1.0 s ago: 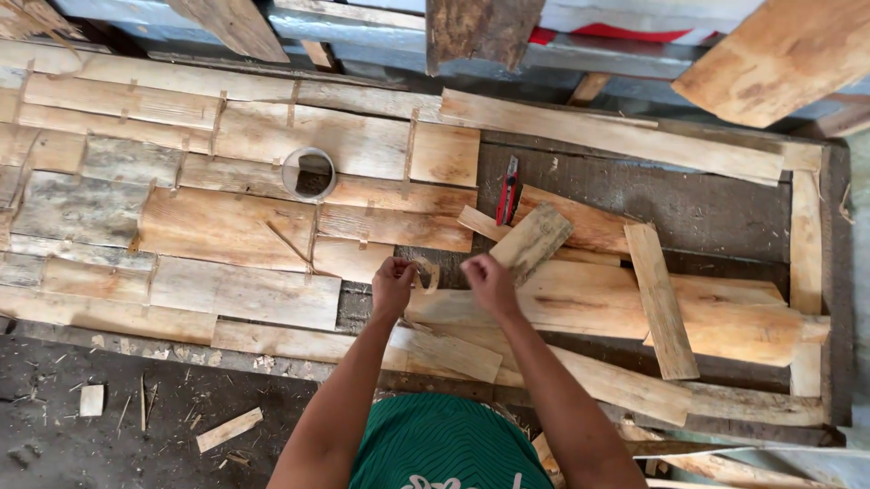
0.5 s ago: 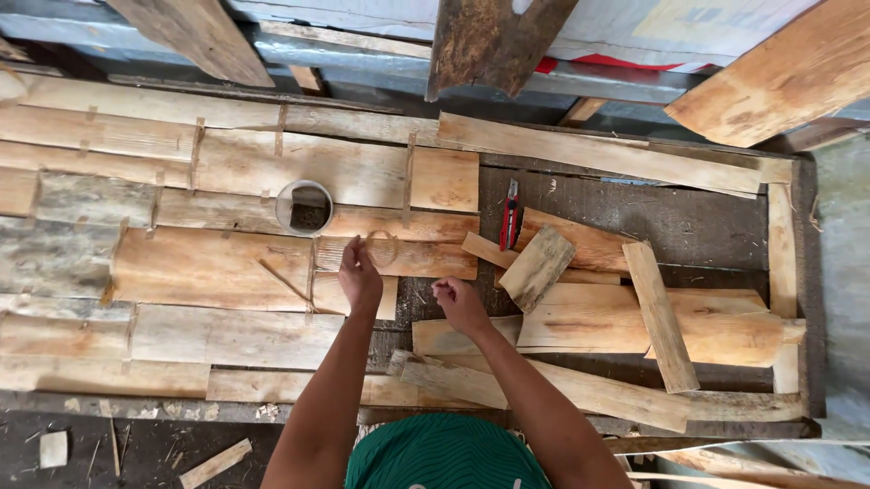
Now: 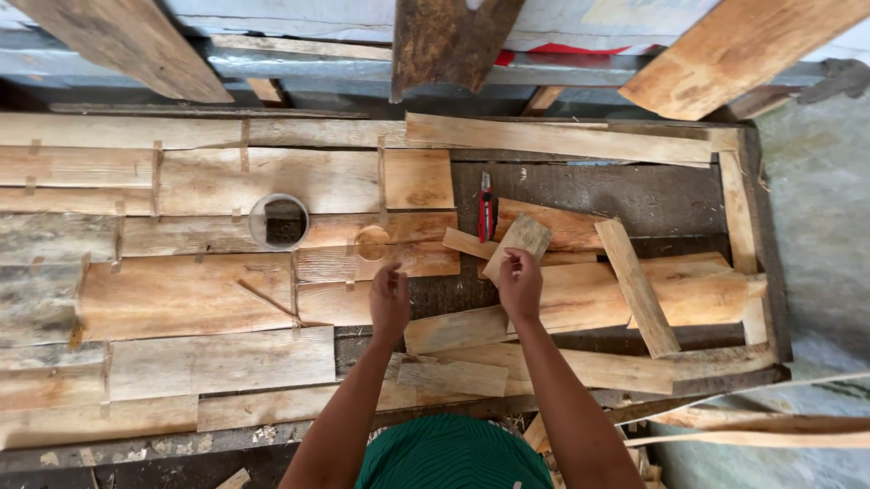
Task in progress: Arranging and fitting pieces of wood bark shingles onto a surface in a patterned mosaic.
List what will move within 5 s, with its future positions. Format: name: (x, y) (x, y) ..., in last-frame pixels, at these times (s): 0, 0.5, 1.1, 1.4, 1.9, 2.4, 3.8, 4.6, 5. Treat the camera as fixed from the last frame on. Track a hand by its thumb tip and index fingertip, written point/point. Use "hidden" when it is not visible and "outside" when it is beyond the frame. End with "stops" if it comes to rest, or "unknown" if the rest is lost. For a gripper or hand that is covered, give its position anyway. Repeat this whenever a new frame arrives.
short grey-green wood piece: (519, 246) (509, 247) (473, 308) (450, 325) (453, 329) (444, 305) stops
narrow pale wood slat: (636, 288) (636, 288) (636, 288) (636, 288) (632, 275) (582, 281) (481, 349) stops
wide long tan wood sheet: (595, 293) (595, 293) (595, 293) (595, 293) (595, 293) (595, 293) (613, 294) (639, 303) (655, 298)
left hand: (404, 274)/(400, 266) (445, 278)/(439, 272) (470, 293)/(453, 283) (445, 308)/(434, 297) (498, 309)/(488, 297) (508, 316)/(501, 308) (512, 290)/(508, 286) (489, 288)/(468, 279) (490, 283)/(477, 277)
right hand: (505, 258)/(505, 251) (520, 250)/(555, 236) (493, 304)/(492, 290) (551, 290)/(550, 283) (619, 300)/(648, 278) (576, 311)/(598, 282) (627, 278)/(636, 264) (605, 252)/(619, 235) (601, 232)/(597, 231)

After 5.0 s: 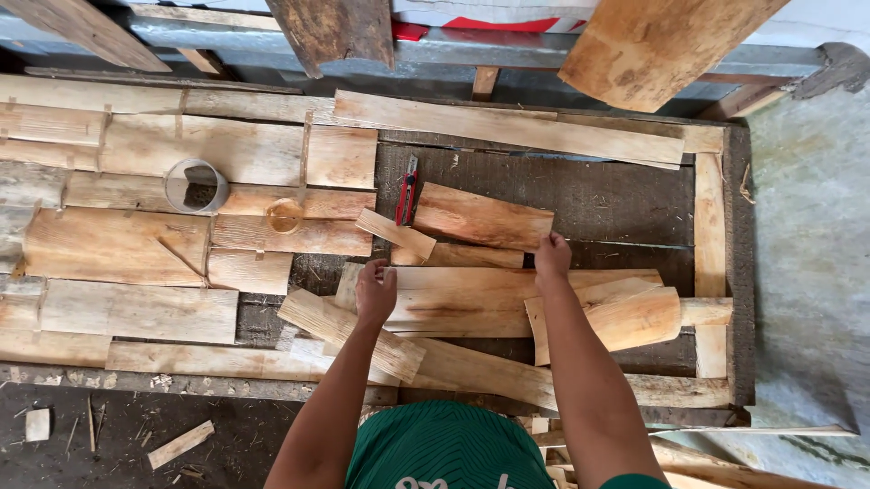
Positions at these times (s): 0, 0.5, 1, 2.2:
reddish-brown wood shingle: (483, 219) (450, 256) (435, 319) (438, 312)
thin tan wood strip: (462, 255) (462, 255) (462, 255) (453, 228)
left hand: (394, 269)/(384, 262) (376, 253)/(374, 255) (372, 276)/(370, 279) (395, 235)/(386, 229)
right hand: (543, 231)/(542, 231) (521, 248)/(518, 246) (525, 266)/(533, 258) (499, 240)/(526, 225)

